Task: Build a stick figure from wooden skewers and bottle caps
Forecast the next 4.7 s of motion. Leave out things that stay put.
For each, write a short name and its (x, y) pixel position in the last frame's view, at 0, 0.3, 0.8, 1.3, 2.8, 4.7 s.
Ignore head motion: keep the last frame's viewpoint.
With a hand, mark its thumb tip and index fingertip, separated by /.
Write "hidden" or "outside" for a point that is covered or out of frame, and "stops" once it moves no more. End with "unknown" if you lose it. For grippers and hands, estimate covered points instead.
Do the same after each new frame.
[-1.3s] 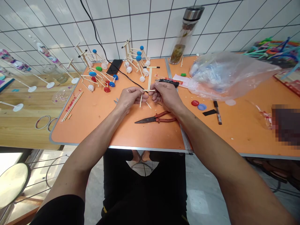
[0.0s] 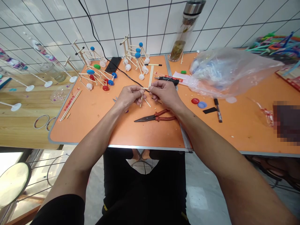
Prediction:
wooden skewer frame with crossbars: (151, 76) (150, 77) (142, 78) (133, 79) (135, 83) (123, 80)
short wooden stick: (148, 103) (148, 103) (148, 103) (144, 101) (139, 105) (139, 105)
left hand: (148, 90)/(144, 93) (148, 91)/(143, 95) (142, 90)/(141, 93) (135, 91)/(134, 92) (146, 86)/(142, 88) (131, 83)/(130, 82)
right hand: (146, 89)/(151, 90) (144, 91)/(150, 92) (146, 91)/(148, 91) (151, 103)/(145, 101) (137, 89)/(145, 92) (168, 88)/(173, 81)

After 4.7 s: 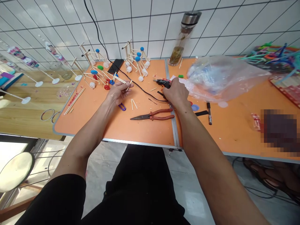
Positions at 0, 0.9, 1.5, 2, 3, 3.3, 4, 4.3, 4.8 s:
wooden skewer frame with crossbars: (121, 81) (126, 88) (129, 94) (129, 97) stops
black hot glue gun: (165, 84) (167, 77) (169, 71) (172, 68) (156, 76) stops
short wooden stick: (132, 105) (132, 105) (132, 105) (132, 99) (133, 85) stops
left hand: (130, 83)/(129, 82) (134, 94)/(128, 96) (131, 101)/(128, 102) (129, 103)/(128, 106) (137, 87)/(133, 88) (135, 84)/(133, 86) stops

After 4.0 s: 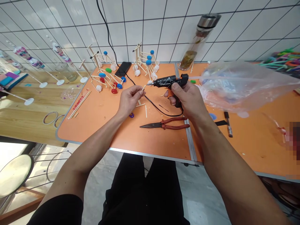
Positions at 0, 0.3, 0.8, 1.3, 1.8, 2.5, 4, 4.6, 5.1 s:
black hot glue gun: (172, 82) (172, 82) (172, 82) (172, 82) (172, 82) (171, 83) (182, 96) stops
red and clear plastic wrapper: (170, 84) (170, 84) (170, 84) (170, 84) (170, 84) (170, 84) (170, 84) (179, 69) hidden

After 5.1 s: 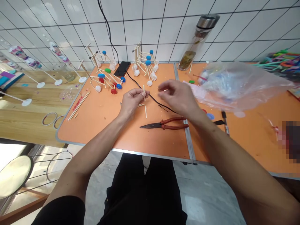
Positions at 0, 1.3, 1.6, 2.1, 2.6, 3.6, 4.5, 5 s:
wooden skewer frame with crossbars: (141, 104) (141, 95) (141, 95) (142, 97) (137, 91) (132, 88) stops
short wooden stick: (144, 92) (152, 93) (152, 93) (152, 93) (153, 92) (149, 95) stops
left hand: (148, 92)/(145, 93) (138, 105)/(139, 107) (138, 105)/(140, 107) (149, 106)/(141, 103) (149, 96)/(145, 98) (147, 92)/(142, 94) stops
right hand: (162, 91)/(160, 88) (151, 98)/(152, 99) (151, 98)/(153, 99) (151, 99)/(153, 99) (153, 97)/(154, 98) (152, 99)/(151, 100) stops

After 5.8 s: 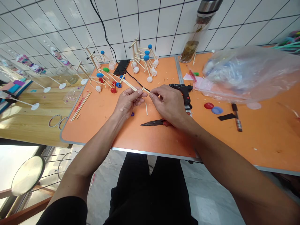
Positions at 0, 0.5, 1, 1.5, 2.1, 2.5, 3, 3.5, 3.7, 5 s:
short wooden stick: (147, 91) (146, 91) (146, 92) (146, 92) (146, 92) (147, 92) (147, 95) (149, 103) stops
left hand: (146, 88)/(141, 91) (145, 88)/(140, 92) (145, 89)/(140, 92) (145, 90)/(141, 92) (145, 90)/(140, 92) (145, 91)/(141, 93) (145, 92)/(141, 94) (147, 96)/(142, 98) stops
right hand: (152, 94)/(150, 97) (152, 94)/(149, 97) (152, 95)/(149, 98) (152, 95)/(150, 98) (152, 95)/(150, 99) (153, 95)/(150, 99) (151, 97)/(149, 101) (147, 103)/(150, 105) stops

